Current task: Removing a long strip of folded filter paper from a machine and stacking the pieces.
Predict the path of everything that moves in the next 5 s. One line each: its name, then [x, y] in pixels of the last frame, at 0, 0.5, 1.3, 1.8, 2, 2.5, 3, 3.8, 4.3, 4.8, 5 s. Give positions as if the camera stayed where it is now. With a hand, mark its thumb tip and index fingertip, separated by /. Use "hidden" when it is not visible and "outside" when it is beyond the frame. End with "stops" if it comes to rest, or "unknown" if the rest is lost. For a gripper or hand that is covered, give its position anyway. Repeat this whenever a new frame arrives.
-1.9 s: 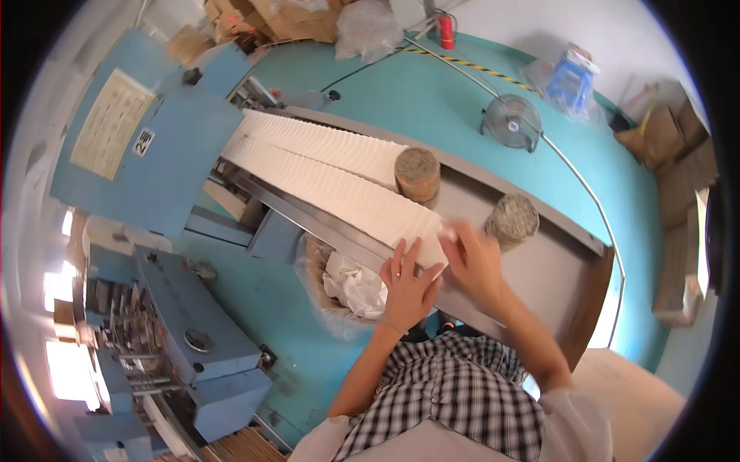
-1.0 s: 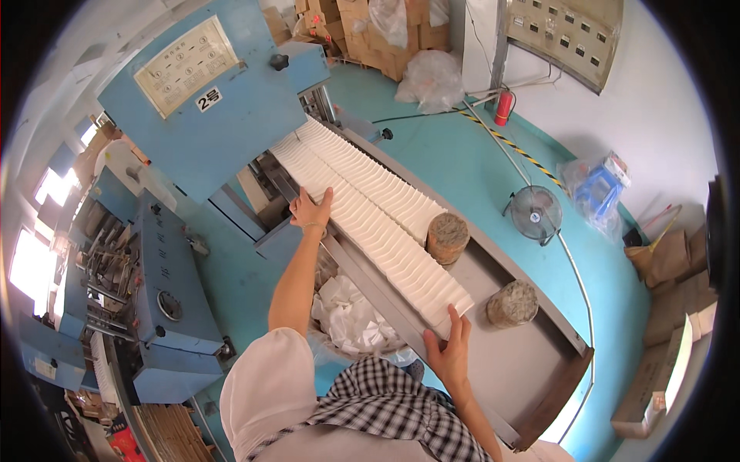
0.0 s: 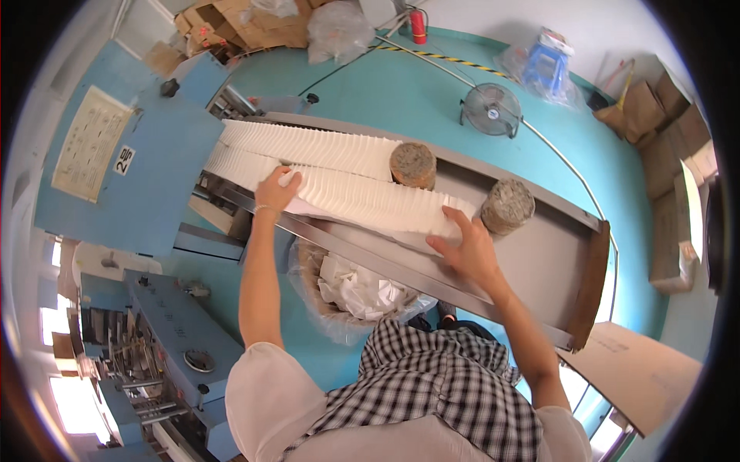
long row of folded white paper: [376, 203] [382, 214] [423, 254] [486, 275] [486, 268] [481, 270] [475, 263] [529, 262] [512, 236] [531, 247] [570, 274]
gray cylindrical stone weight: [508, 207] [508, 207] [508, 207] [508, 207] [499, 209] [335, 188] [324, 206] [367, 165] stops
left hand: [300, 176]/[288, 171] [308, 185]/[293, 178] [352, 200]/[339, 195] [418, 226]/[400, 197] [421, 234]/[401, 212] [436, 238]/[410, 215] [442, 238]/[418, 215] [470, 238]/[453, 187] [478, 247]/[479, 200] [460, 219]/[481, 171] [528, 242]/[555, 203]
right hand: [434, 240]/[452, 205] [434, 263]/[455, 216] [482, 272]/[495, 256] [539, 250]/[555, 207] [502, 222]/[499, 177] [369, 195]/[343, 145] [332, 212]/[327, 192] [607, 266]/[633, 256] [550, 280]/[573, 248] [554, 302]/[588, 280] [572, 339]/[606, 331]

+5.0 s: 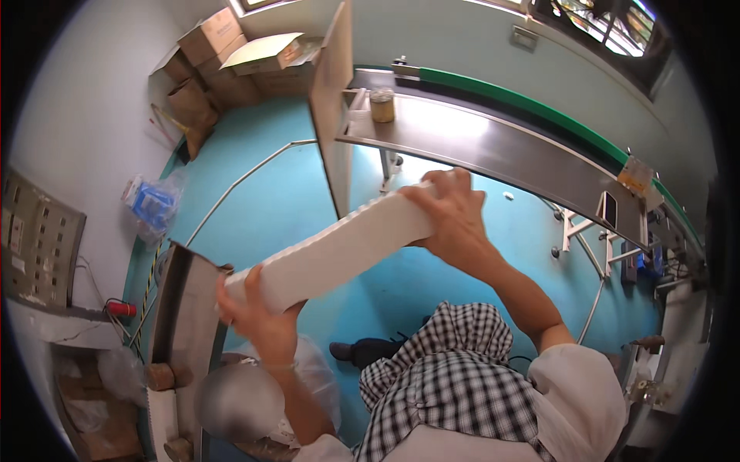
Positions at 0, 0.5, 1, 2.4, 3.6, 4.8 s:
long row of folded white paper: [335, 252] [440, 166] [450, 151] [420, 104] [418, 105] [414, 105]
small folded white paper bundle: hidden hidden hidden hidden [520, 52] [569, 49]
left hand: [301, 297]/[259, 268] [406, 179]/[400, 142] [390, 118]/[371, 106] [491, 131]/[490, 120] [483, 129]/[484, 118] [473, 126]/[482, 112]
right hand: [408, 238]/[402, 195] [491, 205]/[508, 175] [523, 165]/[534, 181] [508, 126]/[504, 132] [516, 129]/[510, 133] [494, 130]/[485, 140]

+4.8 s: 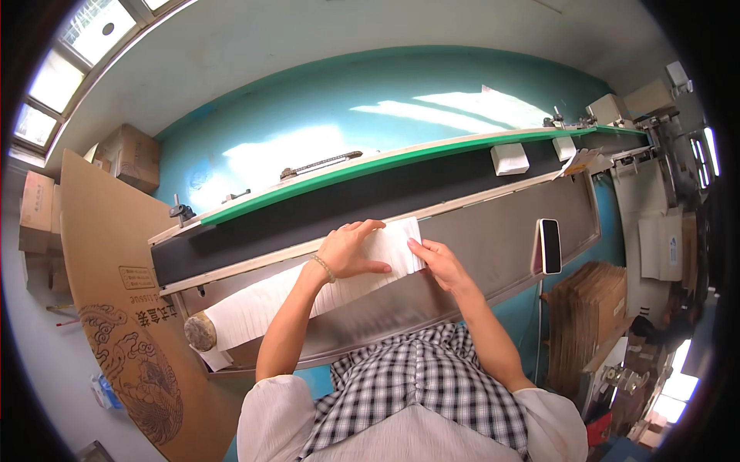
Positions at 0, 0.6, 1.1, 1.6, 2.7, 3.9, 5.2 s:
long row of folded white paper: [303, 291] [305, 292] [301, 296] [298, 293] [289, 297] [287, 299] [277, 302]
small folded white paper bundle: [408, 243] [407, 241] [422, 181] [422, 181] [422, 181] [422, 181] hidden
small folded white paper bundle: hidden hidden hidden [401, 238] [486, 164] stops
left hand: [388, 272]/[382, 217] [391, 271]/[388, 214] [390, 270]/[382, 226] [385, 274]/[377, 227] [375, 273]/[366, 230] [368, 274]/[357, 236] [357, 279]/[346, 237]
right hand: [409, 240]/[401, 251] [404, 234]/[399, 238] [423, 204]/[415, 208] [404, 239]/[402, 242] [394, 224]/[388, 228] [413, 200]/[415, 199] [374, 244]/[372, 240]

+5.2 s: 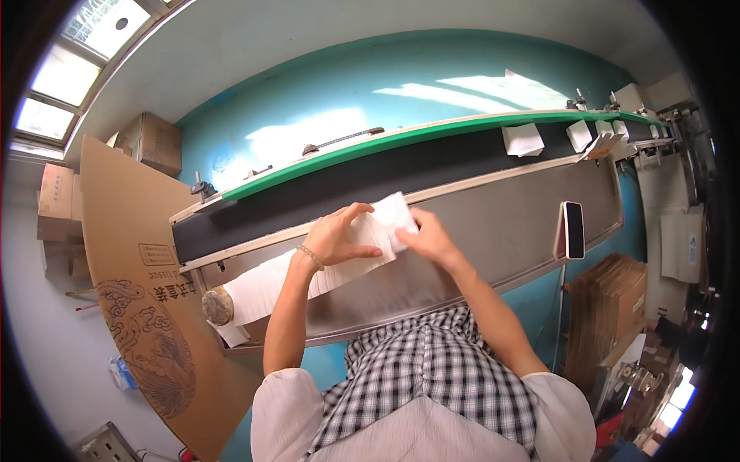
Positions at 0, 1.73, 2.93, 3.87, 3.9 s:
small folded white paper bundle: [395, 217] [507, 125] stops
small folded white paper bundle: hidden [366, 240] [505, 137] stops
small folded white paper bundle: hidden hidden [290, 255] [412, 142] [412, 142]
left hand: [381, 253]/[370, 211] [359, 260]/[352, 213] [350, 260]/[344, 215] [339, 263]/[333, 219] [339, 264]/[333, 220]
right hand: [399, 219]/[397, 216] [379, 224]/[375, 227] [364, 232]/[366, 236] [360, 213]/[361, 213] [351, 225]/[354, 222]

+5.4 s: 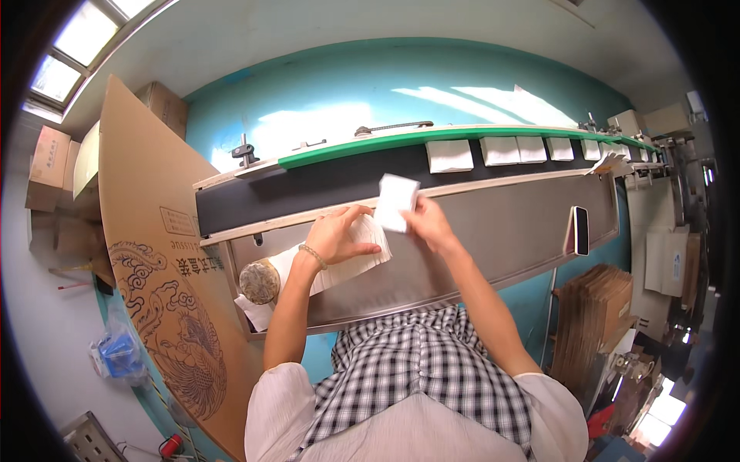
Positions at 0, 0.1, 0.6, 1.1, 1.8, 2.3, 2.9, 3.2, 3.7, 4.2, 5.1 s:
long row of folded white paper: [327, 263] [330, 264] [326, 263] [321, 265] [317, 266] [309, 268] [310, 266] [314, 266] [310, 265] [303, 264] [303, 263]
small folded white paper bundle: [395, 202] [555, 159] [555, 159] [555, 159] [555, 159] [555, 159] [555, 159] [555, 159] [555, 159] hidden hidden
small folded white paper bundle: hidden hidden [381, 209] [538, 157] [538, 157] [538, 157] [538, 157] [538, 157] [538, 157] [538, 157] hidden
small folded white paper bundle: hidden hidden hidden [366, 232] [500, 155] stops
small folded white paper bundle: hidden hidden hidden hidden [357, 234] [451, 160] stops
small folded white paper bundle: hidden hidden hidden hidden hidden [322, 251] [329, 247] [403, 165] stops
small folded white paper bundle: hidden hidden hidden hidden hidden hidden hidden hidden [356, 210] [394, 161] [394, 161]
small folded white paper bundle: hidden hidden hidden hidden hidden hidden hidden hidden hidden [336, 245] [583, 148]
left hand: [377, 250]/[368, 212] [376, 250]/[366, 213] [369, 258]/[358, 215] [360, 257]/[349, 216] [353, 261]/[341, 219] [344, 258]/[333, 213] [344, 257]/[331, 218] [343, 258]/[331, 219] [336, 260]/[323, 225] [332, 267]/[319, 223] [314, 283]/[292, 269]
right hand: [400, 205]/[398, 202] [398, 191]/[396, 194] [392, 210]/[391, 208] [375, 231]/[373, 228] [369, 228]/[370, 225] [353, 227]/[354, 230] [363, 227]/[362, 222] [345, 226]/[349, 222] [361, 208]/[360, 207] [337, 238]/[334, 237] [323, 248]/[324, 237]

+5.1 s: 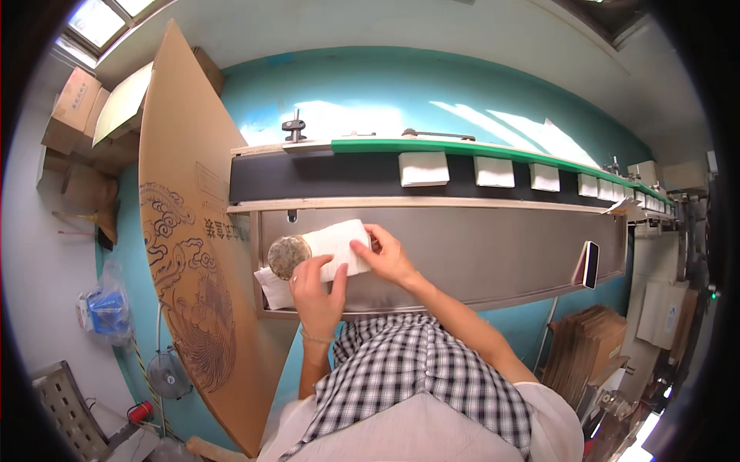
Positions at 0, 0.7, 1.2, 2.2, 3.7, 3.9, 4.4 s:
long row of folded white paper: [335, 249] [357, 252] [371, 242] [381, 237] [394, 234] [392, 234] [408, 227]
small folded white paper bundle: hidden [398, 253] [602, 184] stops
small folded white paper bundle: hidden hidden [434, 235] [586, 180] stops
small folded white paper bundle: hidden hidden hidden [452, 230] [567, 175] stops
small folded white paper bundle: hidden hidden hidden hidden [419, 233] [417, 235] [473, 170]
left hand: [345, 271]/[325, 254] [376, 273]/[342, 236] [395, 254]/[352, 221] [402, 251]/[357, 215] [412, 250]/[375, 213] [411, 249]/[375, 213] [412, 236]/[396, 210]
right hand: [356, 239]/[357, 228] [384, 252]/[381, 240] [396, 230]/[395, 225] [401, 230]/[395, 231] [414, 230]/[403, 228] [412, 231]/[402, 231] [417, 221]/[415, 216]

